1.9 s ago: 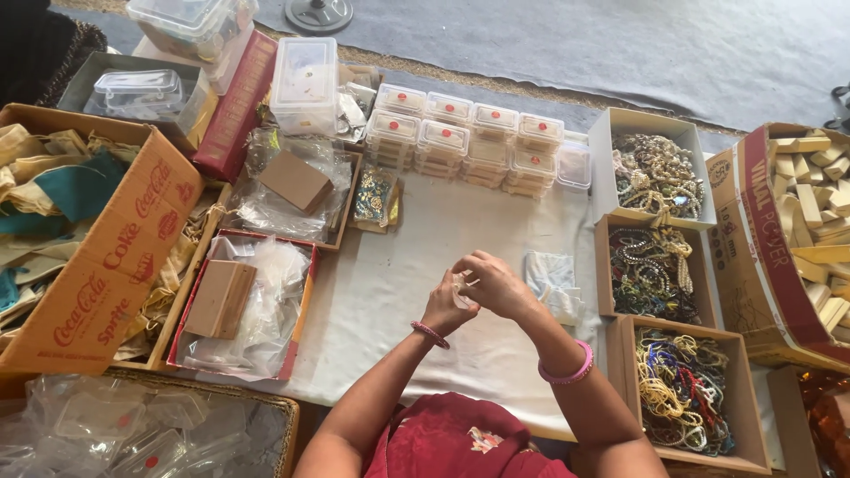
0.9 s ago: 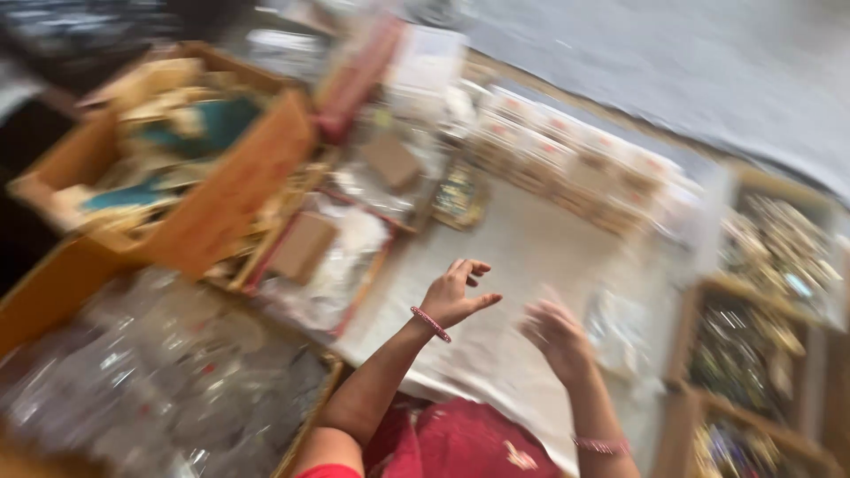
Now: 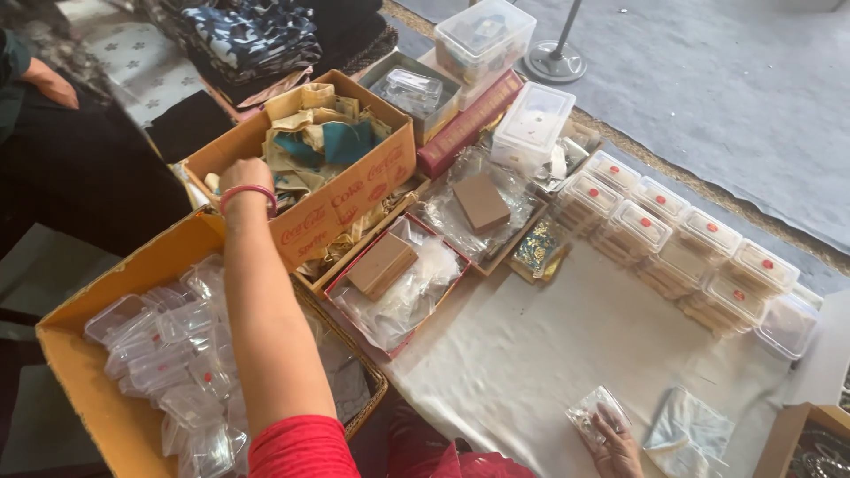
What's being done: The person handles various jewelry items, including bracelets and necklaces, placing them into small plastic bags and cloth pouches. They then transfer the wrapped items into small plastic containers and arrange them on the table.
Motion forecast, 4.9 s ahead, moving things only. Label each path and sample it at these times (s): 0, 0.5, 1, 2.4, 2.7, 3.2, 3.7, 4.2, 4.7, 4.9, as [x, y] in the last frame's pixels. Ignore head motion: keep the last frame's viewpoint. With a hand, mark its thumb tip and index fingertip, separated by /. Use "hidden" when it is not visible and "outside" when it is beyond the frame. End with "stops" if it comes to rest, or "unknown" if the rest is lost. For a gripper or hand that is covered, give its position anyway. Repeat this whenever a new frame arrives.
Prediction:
small clear plastic bag with jewelry: [596, 414] [591, 417] [592, 414] [585, 412] [564, 410] [566, 426] hidden hidden hidden hidden
beige drawstring cloth pouch: hidden hidden [211, 105] [541, 352] [549, 358] [551, 368] [546, 362] [545, 364] [582, 400] [581, 397]
left hand: [266, 186]/[268, 183] [262, 168]/[259, 167] [256, 134]/[258, 137] [548, 385]/[547, 381] [560, 390]/[559, 386] [550, 408]/[557, 399] [543, 412]/[541, 398] [525, 391]/[530, 384] [574, 406]/[581, 400] [575, 389]/[583, 388]
right hand: [599, 420]/[599, 403] [596, 419]/[594, 403] [597, 418]/[596, 403] [589, 424]/[595, 411] [563, 414]/[563, 404] [558, 430]/[576, 407] [554, 401]/[563, 382] [546, 409]/[554, 382] [595, 411]/[601, 386] [595, 408]/[595, 391]

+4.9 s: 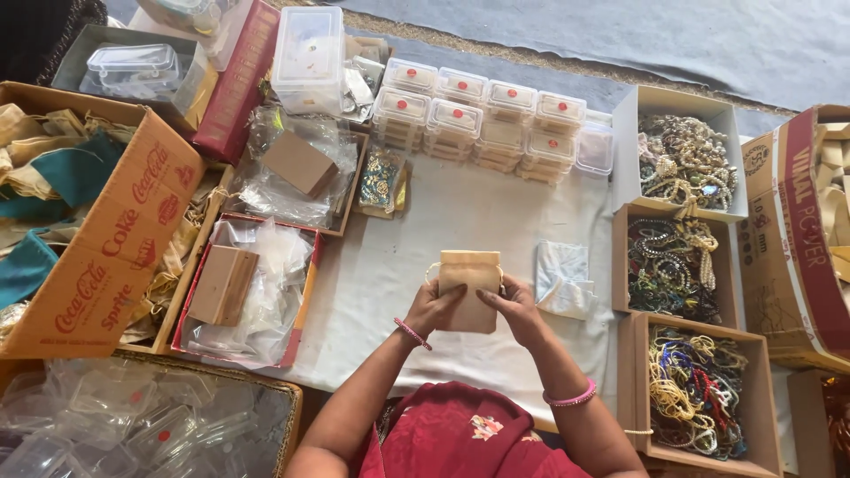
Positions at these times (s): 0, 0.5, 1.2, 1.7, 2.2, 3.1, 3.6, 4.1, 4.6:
beige drawstring cloth pouch: [469, 289] [464, 308] [525, 293] [487, 281] [498, 284] [501, 264] [486, 284] [457, 295] [462, 288]
left hand: [461, 286]/[469, 281] [447, 302]/[454, 301] [191, 359]/[177, 355] [241, 383]/[211, 356] [171, 396]/[138, 398] [462, 310]/[434, 267] [456, 313]/[440, 262] [454, 330]/[447, 269] [455, 316]/[450, 302]
right hand: [482, 293]/[477, 278] [491, 303]/[475, 297] [527, 298]/[538, 292] [492, 286]/[501, 276] [504, 290]/[513, 282] [512, 281]/[505, 257] [498, 298]/[502, 281] [472, 306]/[466, 300] [469, 316]/[470, 301]

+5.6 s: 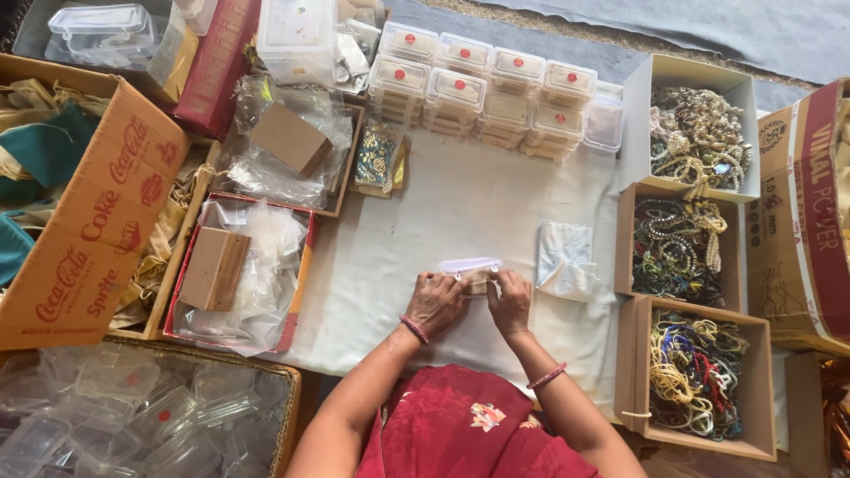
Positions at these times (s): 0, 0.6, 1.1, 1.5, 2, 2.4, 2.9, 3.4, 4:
small clear hinged plastic container: [471, 275] [468, 271] [467, 279] [470, 278] [465, 278] [463, 276] [464, 275] [461, 274] [496, 199]
left hand: [462, 298]/[466, 280] [469, 298]/[476, 275] [460, 335]/[471, 327] [449, 302]/[434, 254] [442, 297]/[443, 260] [447, 301]/[443, 261] [443, 302]/[439, 253] [437, 299]/[435, 251] [421, 267]/[413, 245]
right hand: [488, 281]/[490, 275] [487, 285]/[490, 272] [474, 313]/[482, 283] [475, 302]/[484, 276] [473, 306]/[467, 290] [456, 307]/[475, 266] [442, 306]/[456, 261] [443, 304]/[452, 261] [507, 221]/[506, 185]

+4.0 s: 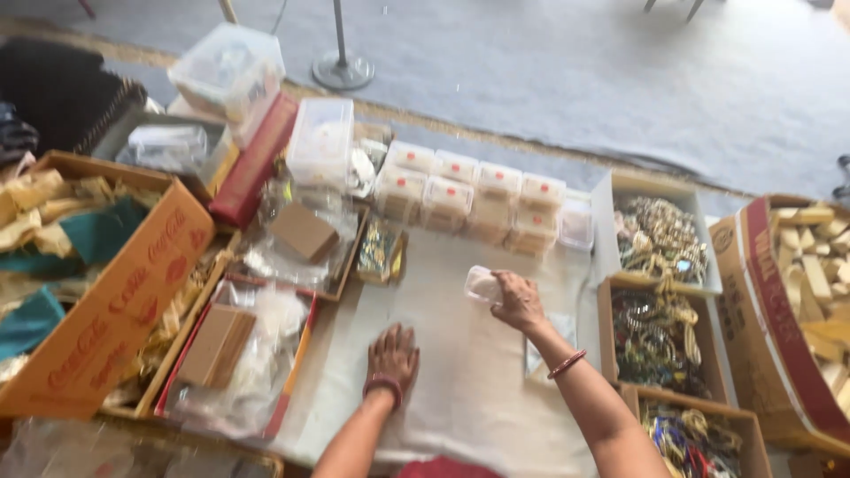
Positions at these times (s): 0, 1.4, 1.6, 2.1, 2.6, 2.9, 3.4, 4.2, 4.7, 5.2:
small clear hinged plastic container: [485, 285] [547, 184] stops
black bead necklace: hidden hidden hidden hidden [670, 369] [716, 340] [521, 335] [467, 356] [446, 374] [462, 374]
folded white and blue wiping cloth: [547, 348] [547, 348] [547, 348] [547, 348] [547, 348] [547, 348] [547, 348] [435, 358] [483, 338] [535, 338]
left hand: [416, 351]/[409, 328] [418, 354]/[412, 330] [417, 349]/[412, 325] [413, 347]/[406, 328] [411, 353]/[405, 332] [412, 350]/[407, 331] [423, 345]/[418, 333] [413, 368]/[413, 354] [420, 378]/[407, 367] [416, 382]/[415, 378]
right hand: [496, 306]/[494, 273] [550, 208]/[552, 173] [524, 247]/[536, 226] [691, 359]/[691, 351] [670, 371]/[690, 364] [746, 324]/[737, 319] [562, 330]/[557, 324] [438, 402]/[422, 377] [494, 357]/[486, 352] [521, 363]/[522, 344]

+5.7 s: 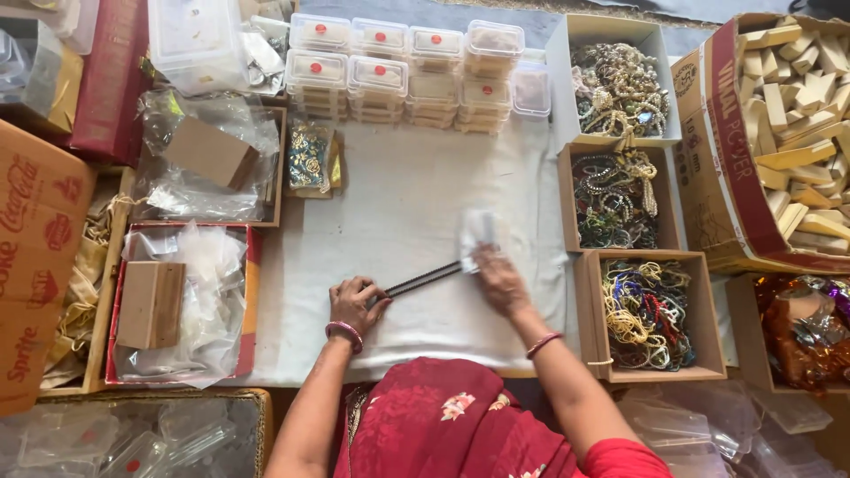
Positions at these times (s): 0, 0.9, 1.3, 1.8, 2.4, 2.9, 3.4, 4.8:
black bead necklace: [428, 278] [451, 276] [440, 281] [434, 282] [429, 282] [460, 272] [446, 278] [447, 285]
folded white and blue wiping cloth: [477, 238] [411, 258] [527, 228] [477, 246] [476, 243] [422, 260] [392, 270] [537, 232]
empty clear lidded plastic container: [530, 89] [530, 89] [530, 89] [530, 89] [530, 89] [530, 89] [530, 89] [548, 86]
right hand: [486, 271]/[477, 250] [427, 295]/[416, 271] [513, 257]/[512, 239] [486, 277]/[481, 260] [485, 273]/[479, 254] [438, 290]/[427, 276] [402, 309]/[391, 291] [523, 111]/[559, 101]

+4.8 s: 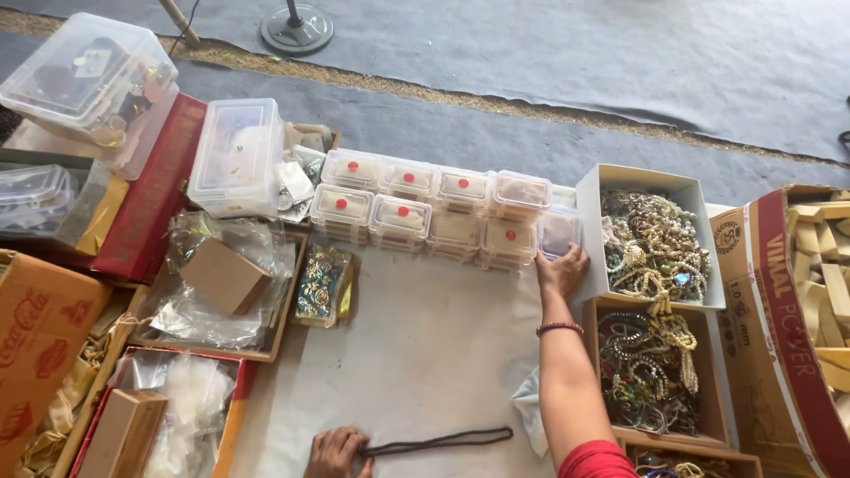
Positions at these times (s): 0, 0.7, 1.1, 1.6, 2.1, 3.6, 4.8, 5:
black bead necklace: [432, 443] [420, 459] [404, 470] [400, 466] [400, 466] [400, 466] [439, 444] [415, 452]
folded white and blue wiping cloth: [529, 405] [529, 405] [529, 405] [529, 405] [529, 405] [529, 405] [376, 436] [465, 418]
empty clear lidded plastic container: [559, 234] [409, 316] [363, 296] [380, 289] [387, 292] [374, 350] [326, 308] [326, 308]
left hand: [367, 458]/[363, 436] [359, 469]/[354, 450] outside/[344, 463] [321, 304]/[311, 328] [322, 289]/[324, 299] [304, 326]/[311, 317] [363, 452]/[360, 445] [353, 455]/[361, 447]
right hand: [534, 249]/[573, 243] [435, 339]/[436, 303] [399, 317]/[388, 286] [408, 291]/[421, 288] [421, 292]/[424, 293] [421, 345]/[422, 344] [392, 454]/[376, 428] [464, 450]/[465, 414]

